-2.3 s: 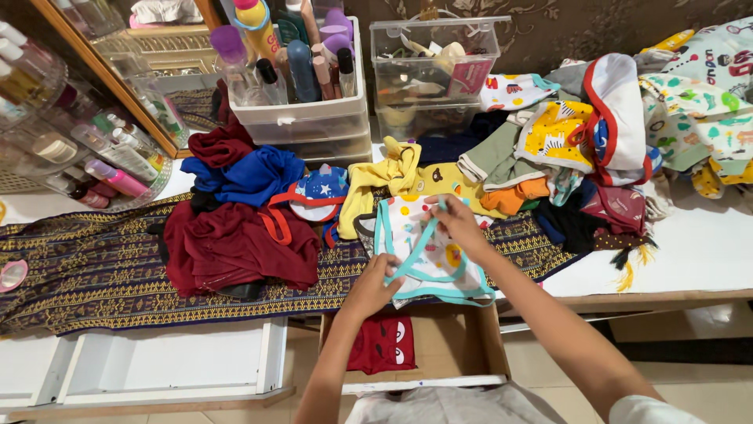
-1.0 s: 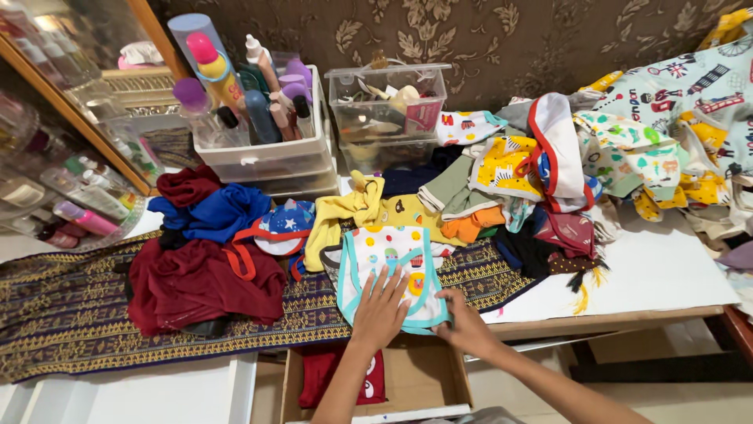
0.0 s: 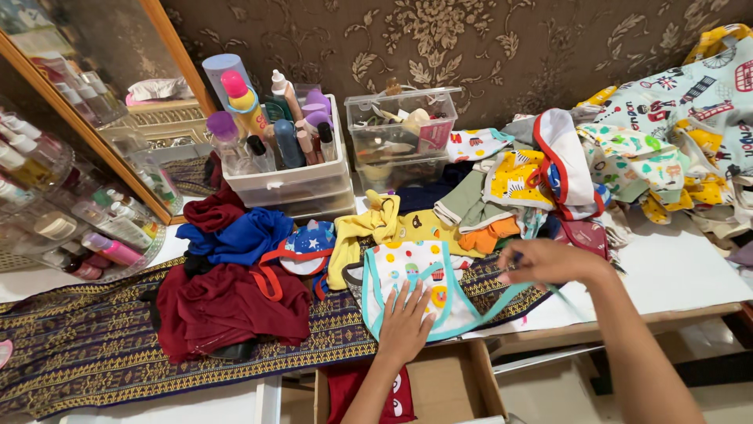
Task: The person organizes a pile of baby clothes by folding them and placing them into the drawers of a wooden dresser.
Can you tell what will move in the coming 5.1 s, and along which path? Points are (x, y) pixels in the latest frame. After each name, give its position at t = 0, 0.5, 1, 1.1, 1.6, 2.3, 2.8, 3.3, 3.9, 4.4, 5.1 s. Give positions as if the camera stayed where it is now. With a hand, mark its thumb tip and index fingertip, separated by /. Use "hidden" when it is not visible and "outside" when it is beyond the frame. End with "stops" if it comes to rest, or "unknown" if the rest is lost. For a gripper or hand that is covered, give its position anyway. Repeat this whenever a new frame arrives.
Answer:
white printed baby cloth with turquoise trim: (414, 289) (415, 294) (412, 292) (413, 295) (407, 313) (413, 316) (416, 342) (392, 407) outside (378, 378) (379, 374)
left hand: (432, 315)/(428, 287) (392, 286)/(386, 266) (377, 259)/(371, 240) (378, 263)/(376, 251) (375, 339)/(382, 330) (380, 318)/(355, 306) (371, 341)/(355, 319) (359, 415)/(358, 400) outside/(363, 420) (360, 379)/(367, 369) (351, 381)/(351, 381)
right hand: (502, 283)/(506, 276) (401, 275)/(394, 259) (438, 256)/(434, 243) (438, 259)/(437, 249) (461, 335)/(451, 325) (446, 316)/(455, 292) (442, 333)/(446, 305) (426, 397)/(426, 387) outside/(428, 419) (401, 362)/(405, 358) (403, 355)/(406, 346)

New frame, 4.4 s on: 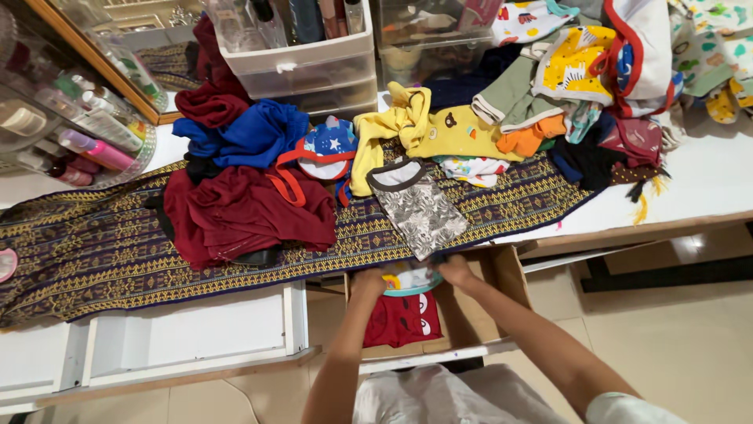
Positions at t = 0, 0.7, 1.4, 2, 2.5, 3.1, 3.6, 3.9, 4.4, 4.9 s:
white printed baby cloth with turquoise trim: (409, 278) (410, 274) (403, 271) (428, 274) (466, 288) (479, 289) (482, 283) stops
red garment with cartoon eyes: (400, 319) (400, 319) (400, 319) (389, 312) (398, 307) (429, 286) (433, 283) (428, 287) stops
left hand: (386, 279)/(391, 271) (375, 281)/(374, 282) (398, 309)/(396, 279) (420, 320)/(430, 291) (428, 316)/(403, 290) (441, 307)/(444, 265) (420, 280)/(416, 261) (416, 280)/(399, 274) (401, 234)/(392, 225) (400, 236)/(395, 227)
right hand: (428, 264)/(430, 260) (430, 258)/(432, 249) (430, 267)/(436, 267) (451, 264)/(451, 259) (474, 298)/(473, 269) (471, 297)/(464, 264) (445, 325)/(441, 321) (436, 341)/(428, 337) (446, 310)/(435, 292) (451, 314)/(429, 299)

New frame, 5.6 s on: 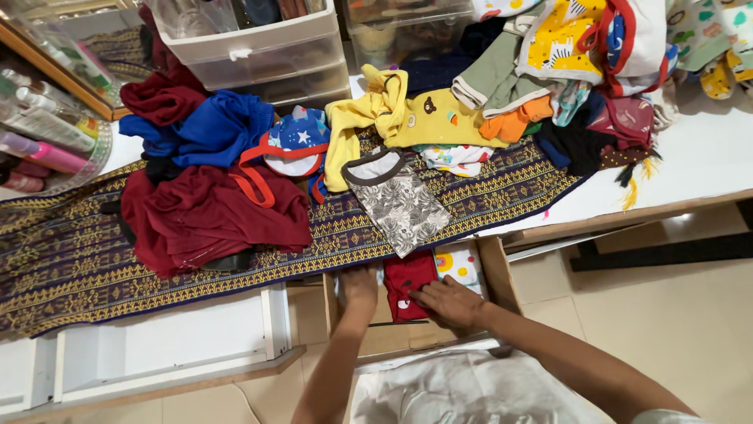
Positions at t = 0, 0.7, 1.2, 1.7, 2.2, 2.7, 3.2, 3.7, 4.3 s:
grey patterned baby shirt: (395, 201) (395, 201) (395, 201) (398, 203) (394, 206) (431, 299) (414, 290) (410, 288) (419, 299)
light blue folded garment: (346, 280) (363, 296) (362, 295) (372, 310) stops
left hand: (370, 282)/(369, 272) (380, 306)/(368, 269) (381, 328)/(373, 267) (411, 262)/(398, 259) (396, 221)/(370, 206) (414, 323)/(409, 288) (403, 297)/(389, 255) (398, 302)/(384, 264) (435, 298)/(425, 285)
right hand: (430, 316)/(413, 292) (411, 307)/(401, 265) (419, 316)/(400, 270) (442, 251)/(432, 242) (415, 221)/(420, 195) (450, 301)/(438, 277) (430, 288)/(423, 254) (430, 289)/(434, 250) (437, 284)/(429, 272)

